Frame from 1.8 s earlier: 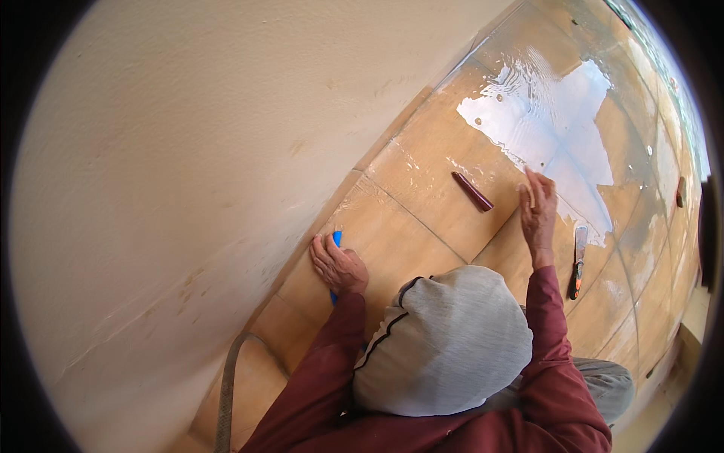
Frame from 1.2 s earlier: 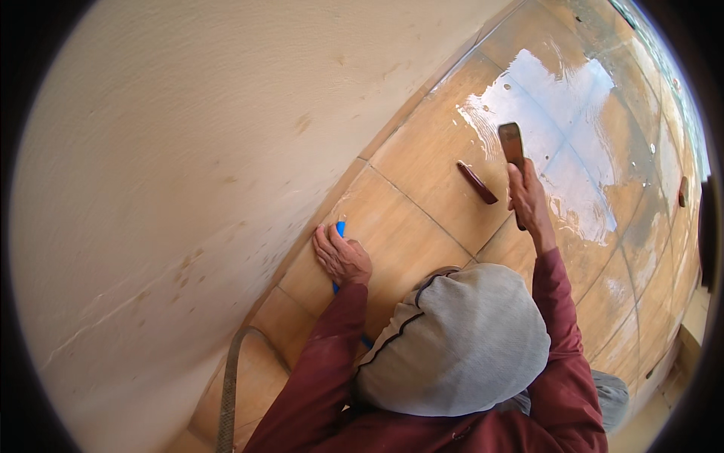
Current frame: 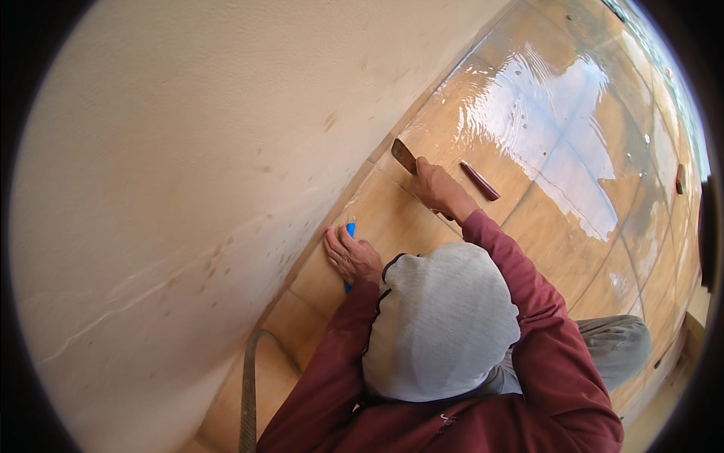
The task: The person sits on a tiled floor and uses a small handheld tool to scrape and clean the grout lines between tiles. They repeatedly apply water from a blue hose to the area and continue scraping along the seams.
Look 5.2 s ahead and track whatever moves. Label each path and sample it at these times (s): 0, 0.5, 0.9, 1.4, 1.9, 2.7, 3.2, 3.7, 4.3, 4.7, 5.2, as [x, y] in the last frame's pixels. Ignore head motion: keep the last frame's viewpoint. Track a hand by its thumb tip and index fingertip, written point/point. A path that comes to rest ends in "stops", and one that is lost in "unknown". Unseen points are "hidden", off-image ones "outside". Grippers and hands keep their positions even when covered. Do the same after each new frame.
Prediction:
metal scraper with black and orange handle: [421, 177] [465, 121] [478, 108] [514, 78] [488, 97] [447, 137] [549, 119] [529, 73] [550, 102] [550, 94] [549, 91]
blue water hose: [347, 284] [353, 282] [355, 232] [352, 232] [350, 232] [350, 232] [349, 235] [353, 235] [358, 222] [429, 144] [430, 143]
right hand: [414, 179]/[422, 178] [478, 122]/[451, 104] [473, 110]/[442, 107] [505, 72]/[503, 78] [471, 91]/[469, 102] [435, 126]/[435, 135] [534, 122]/[523, 107] [508, 75]/[499, 66] [531, 108]/[520, 96] [535, 105]/[524, 89] [527, 100]/[518, 92]

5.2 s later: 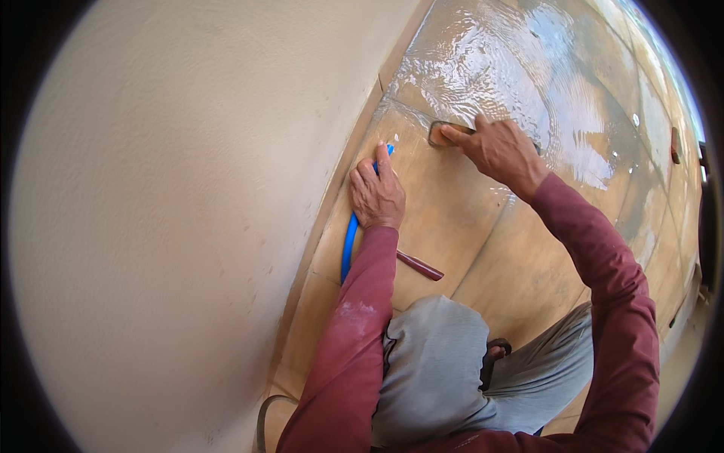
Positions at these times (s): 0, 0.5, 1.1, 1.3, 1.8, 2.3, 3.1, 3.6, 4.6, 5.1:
metal scraper with black and orange handle: [482, 139] [486, 138] [443, 108] [504, 162] [502, 152] [486, 135] [528, 177] [548, 179] [535, 173] [537, 218]
right hand: [460, 138]/[447, 127] [467, 142]/[450, 127] [430, 115]/[412, 102] [490, 163]/[474, 145] [488, 160]/[473, 138] [464, 144]/[450, 125] [517, 184]/[502, 163] [538, 188]/[524, 165] [523, 180]/[509, 159] [526, 222]/[517, 195]

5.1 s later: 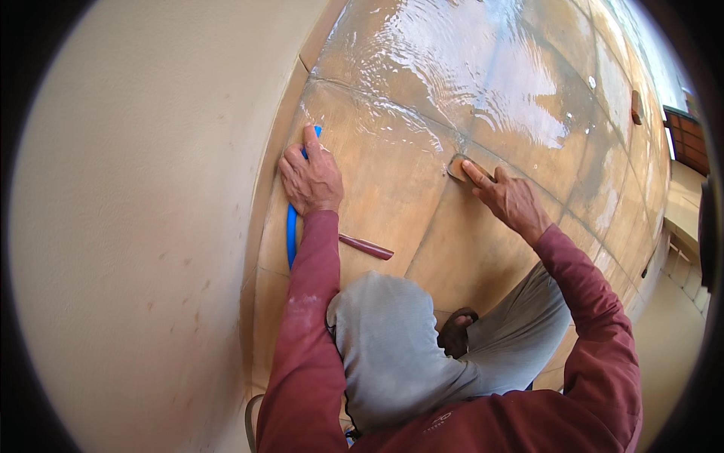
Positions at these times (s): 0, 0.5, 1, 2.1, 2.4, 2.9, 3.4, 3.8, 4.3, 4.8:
metal scraper with black and orange handle: [489, 185] [450, 221] [486, 173] [466, 214] [455, 232] [485, 185] [447, 279] [422, 279] [433, 238] [501, 192]
blue water hose: [292, 219] [289, 214] [293, 203] [290, 206] stops
left hand: [316, 151]/[308, 126] [315, 149]/[306, 126] [325, 139]/[322, 116] [320, 139]/[317, 118] stops
right hand: [477, 190]/[465, 163] [445, 217]/[450, 191] [473, 175]/[480, 150] [455, 220]/[458, 196] [446, 237]/[452, 208] [475, 177]/[476, 149] [437, 278]/[436, 250] [419, 262]/[433, 236] [429, 217]/[445, 198] [499, 177]/[498, 174]

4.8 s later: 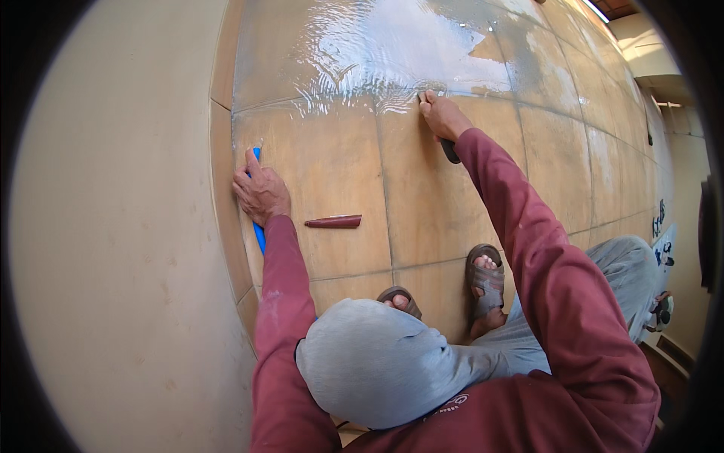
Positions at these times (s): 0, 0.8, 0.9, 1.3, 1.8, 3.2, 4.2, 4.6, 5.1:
metal scraper with black and orange handle: [438, 125] [465, 186] stops
folded maroon sandpaper: [335, 222] [335, 222] [329, 222] [383, 170] [370, 228] [373, 235] [368, 98] [342, 104] [305, 109]
blue water hose: [259, 232] [254, 235] [260, 232] [258, 232] [248, 255] stops
left hand: [260, 170]/[250, 151] [257, 175]/[245, 156] [262, 171]/[250, 151] [285, 180]/[268, 157] [355, 204]/[348, 206] [355, 242]/[357, 221] [328, 231]/[309, 213] [330, 234]/[312, 216] [325, 238]/[292, 226]
right hand: [426, 112]/[427, 113] [354, 233]/[337, 217] [342, 233]/[330, 216] [381, 176]/[371, 175] [369, 220]/[360, 207] [363, 240]/[357, 232] [350, 134]/[354, 104] [326, 150]/[328, 116] [290, 156]/[285, 127]

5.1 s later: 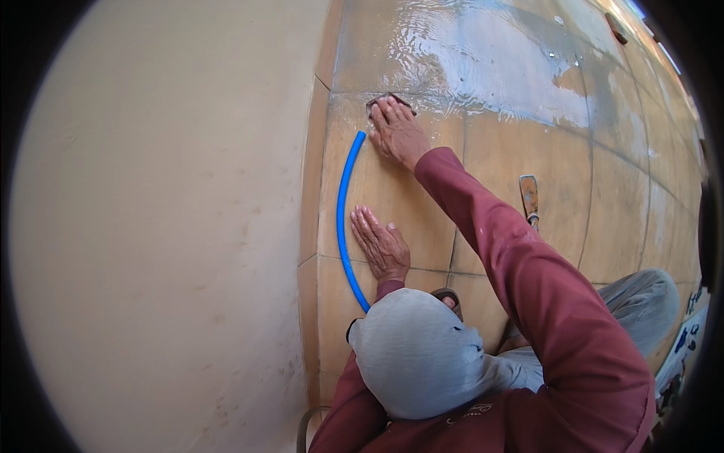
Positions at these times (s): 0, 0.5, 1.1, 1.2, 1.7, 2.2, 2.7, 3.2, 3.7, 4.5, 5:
folded maroon sandpaper: [389, 106] [370, 185] [356, 95] [360, 104] [367, 99] [398, 105] [363, 104] [340, 112] [340, 91] [349, 134] [360, 102]
right hand: [369, 147]/[368, 120] [368, 199]/[360, 173] [349, 125]/[344, 104] [356, 129]/[350, 109] [369, 124]/[366, 100] [392, 128]/[383, 108] [353, 129]/[348, 109] [330, 131]/[326, 115] [335, 125]/[326, 111] [342, 144]/[332, 127] [352, 122]/[349, 104]

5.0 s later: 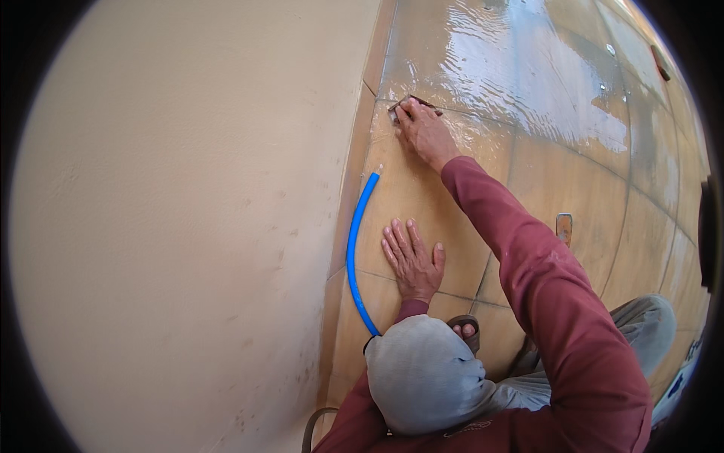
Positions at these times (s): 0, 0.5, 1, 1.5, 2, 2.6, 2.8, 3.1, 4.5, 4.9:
folded maroon sandpaper: [412, 109] [423, 125] [440, 116] [436, 115] [469, 110] [473, 148] [485, 141] [511, 113] [514, 177] [506, 197]
blue water hose: [351, 255] [351, 255] [351, 255] [351, 255] [351, 255] [351, 255] [351, 255] [351, 255] [351, 255] [380, 279]
right hand: [401, 130]/[400, 109] [412, 143]/[411, 123] [409, 133]/[426, 111] [426, 133]/[436, 112] [452, 127]/[458, 107] [470, 157]/[470, 135] [477, 156]/[479, 134] [491, 132]/[496, 111] [486, 200]/[506, 172] [478, 228]/[494, 201]

